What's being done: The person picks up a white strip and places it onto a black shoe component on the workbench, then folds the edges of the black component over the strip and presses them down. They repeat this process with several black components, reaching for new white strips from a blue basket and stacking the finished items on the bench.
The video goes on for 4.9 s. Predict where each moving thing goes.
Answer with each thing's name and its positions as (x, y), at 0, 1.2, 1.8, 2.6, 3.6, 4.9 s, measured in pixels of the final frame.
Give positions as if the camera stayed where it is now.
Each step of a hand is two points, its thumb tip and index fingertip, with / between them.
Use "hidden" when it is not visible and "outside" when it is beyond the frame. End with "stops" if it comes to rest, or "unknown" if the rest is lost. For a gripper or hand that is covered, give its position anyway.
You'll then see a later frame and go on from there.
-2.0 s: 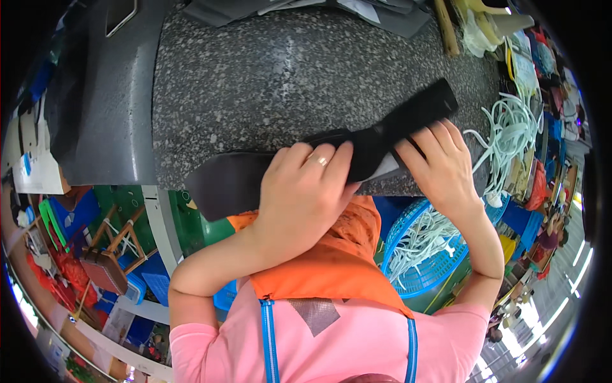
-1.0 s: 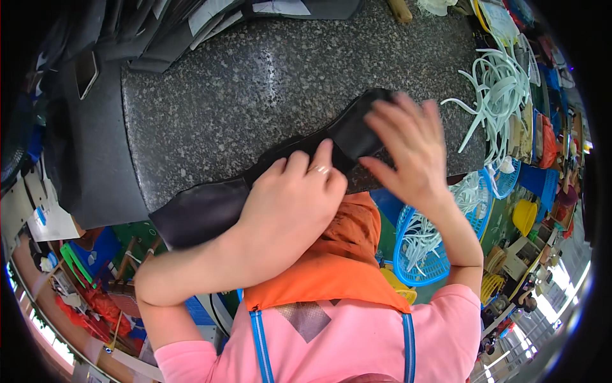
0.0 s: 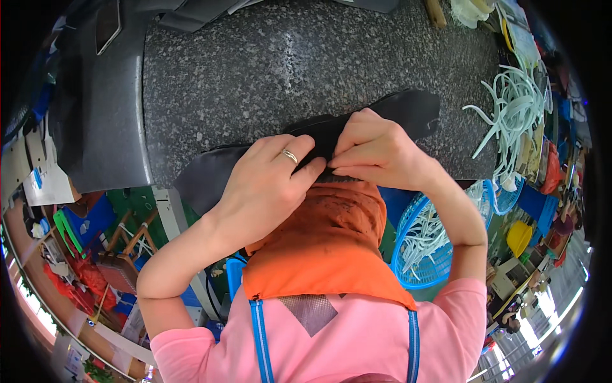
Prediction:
black shoe component: (320, 142) (69, 119) stops
black shoe component: hidden hidden hidden (299, 127) (308, 131) (316, 142)
white strip: hidden hidden (469, 105) (273, 143) (306, 132) (388, 119)
left hand: (297, 179)/(321, 159) (70, 92)/(44, 97) unknown
right hand: (341, 173)/(341, 166) (376, 138)/(365, 133) (467, 116)/(469, 110) (311, 145)/(324, 139) (382, 129)/(387, 128) (291, 167)/(273, 131)

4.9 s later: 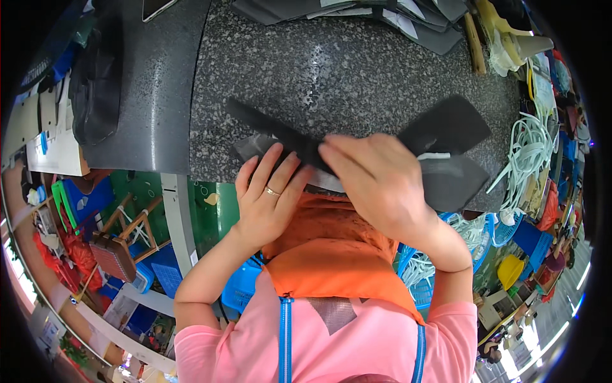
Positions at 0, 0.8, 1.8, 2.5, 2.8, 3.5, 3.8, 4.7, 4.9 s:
black shoe component: (354, 161) (351, 167) (362, 161) (363, 160) (354, 159) (347, 165) (350, 164) (366, 158) (349, 135)
left hand: (293, 187)/(304, 168) (263, 189)/(266, 140) (372, 187)/(382, 179) (345, 177)/(350, 160) (338, 194)/(351, 177) (258, 197)/(281, 150) (306, 195)/(309, 150) (325, 173)/(337, 146) (354, 202)/(347, 131)
right hand: (342, 182)/(335, 145) (340, 198)/(329, 177) (429, 163)/(435, 148) (385, 188)/(397, 173) (375, 178)/(374, 172) (376, 201)/(374, 190) (374, 201)/(371, 188) (385, 189)/(392, 177) (395, 195)/(396, 186)

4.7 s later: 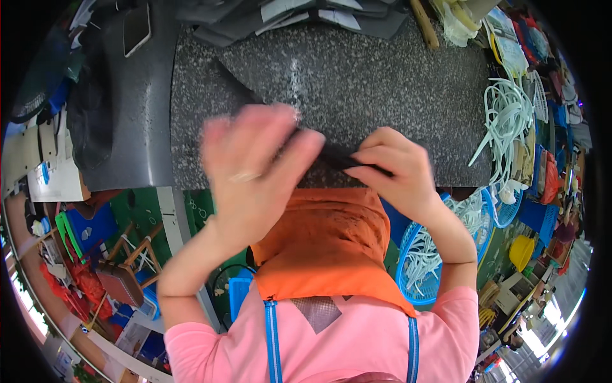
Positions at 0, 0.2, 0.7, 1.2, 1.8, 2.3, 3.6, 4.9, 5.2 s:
black shoe component: (320, 148) (292, 128) (264, 122) (92, 119) stops
black shoe component: hidden hidden hidden hidden (341, 87) (327, 137) (313, 149) (320, 157) (313, 167)
white strip: hidden hidden hidden hidden (477, 150) (356, 195) (315, 142) (384, 128) (384, 128)
left hand: (284, 170)/(283, 141) (299, 185)/(289, 125) (260, 176)/(245, 127) unknown
right hand: (349, 176)/(351, 162) (345, 174)/(346, 166) (290, 170)/(302, 169) (303, 178)/(313, 178) (471, 159)/(471, 149) (353, 201)/(356, 194) (366, 159)/(369, 152) (311, 171)/(298, 148) (312, 197)/(303, 182)

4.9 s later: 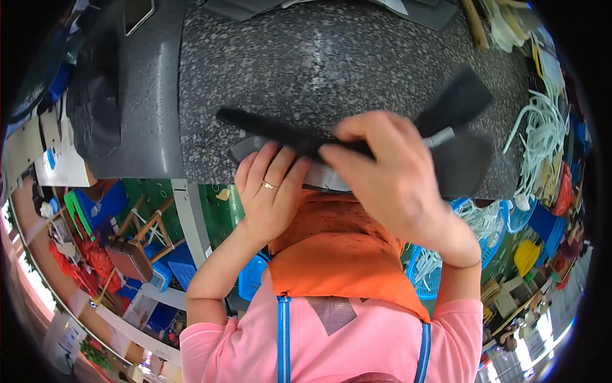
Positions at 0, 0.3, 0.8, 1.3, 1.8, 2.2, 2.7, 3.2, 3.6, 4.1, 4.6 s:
black shoe component: (354, 153) (345, 164) (369, 155) (356, 158) (366, 154) (371, 152) (364, 154) (367, 158) (367, 98) (128, 96) (88, 95)
left hand: (291, 176)/(299, 162) (275, 173)/(262, 131) (312, 199)/(316, 144) (377, 173)/(392, 156) (379, 183)/(392, 170) (363, 188)/(392, 169) (342, 200)/(357, 177) (338, 194)/(358, 178) (339, 191)/(289, 80) (126, 93)/(102, 79) unknown
right hand: (344, 171)/(333, 146) (341, 195)/(333, 179) (348, 210)/(339, 186) (431, 180)/(429, 148) (437, 160)/(445, 141) (400, 207)/(412, 165) (381, 174)/(379, 166) (396, 215)/(395, 203) (403, 177)/(398, 162) (364, 148)/(349, 143) (501, 145)/(503, 130)

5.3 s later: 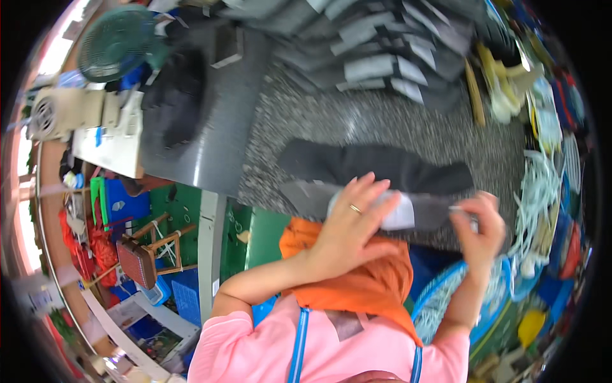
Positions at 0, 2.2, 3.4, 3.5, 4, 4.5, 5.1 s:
black shoe component: (378, 187) (372, 204) (382, 206) (383, 206) (395, 204) (393, 196) (397, 201)
white strip: (464, 213) (439, 185) (433, 183) (434, 180) hidden hidden hidden
left hand: (387, 252)/(394, 205) (323, 223)/(330, 210) (359, 221)/(369, 204) (369, 226)/(379, 205) (397, 220)/(413, 202) (411, 215)/(422, 203) (387, 212)/(389, 203)
right hand: (454, 216)/(459, 208) (367, 200)/(371, 186) (417, 228)/(413, 204) (419, 223)/(414, 198) (438, 214)/(439, 190) (455, 184)/(460, 169) (404, 231)/(407, 215)

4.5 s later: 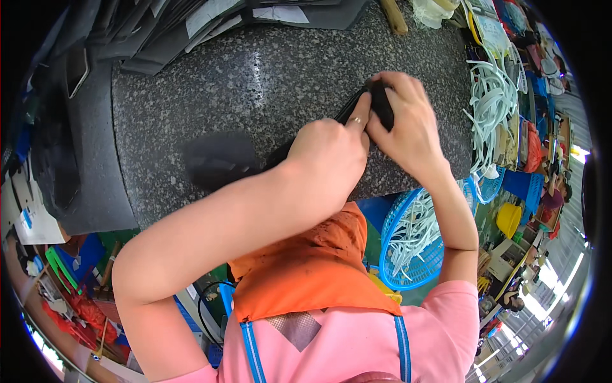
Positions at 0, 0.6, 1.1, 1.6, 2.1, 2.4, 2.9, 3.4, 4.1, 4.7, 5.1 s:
black shoe component: (301, 148) (305, 157) (299, 162) (297, 164) (295, 167) (263, 115) (96, 139) (48, 170) stops
black shoe component: hidden hidden hidden hidden hidden hidden hidden hidden (228, 44) (276, 148) (276, 148)
white strip: hidden hidden hidden hidden hidden hidden hidden hidden (471, 108) (318, 187) (255, 181)
left hand: (332, 164)/(342, 145) (295, 177)/(295, 164) (294, 207)/(307, 179) (293, 201)/(303, 176) (287, 201)/(301, 179) (270, 217)/(209, 132) (115, 164)/(87, 140) (67, 113)/(41, 107) (200, 133)/(161, 65) (316, 206)/(308, 174) (213, 191)/(211, 190)
right hand: (380, 110)/(382, 90) (327, 191)/(324, 172) (330, 181)/(330, 178) (346, 178)/(333, 164) (347, 188)/(332, 168) (335, 188)/(323, 165) (278, 168)/(260, 158) (326, 167)/(316, 161) (460, 118)/(460, 117) (326, 198)/(331, 191) (294, 180)/(298, 171)

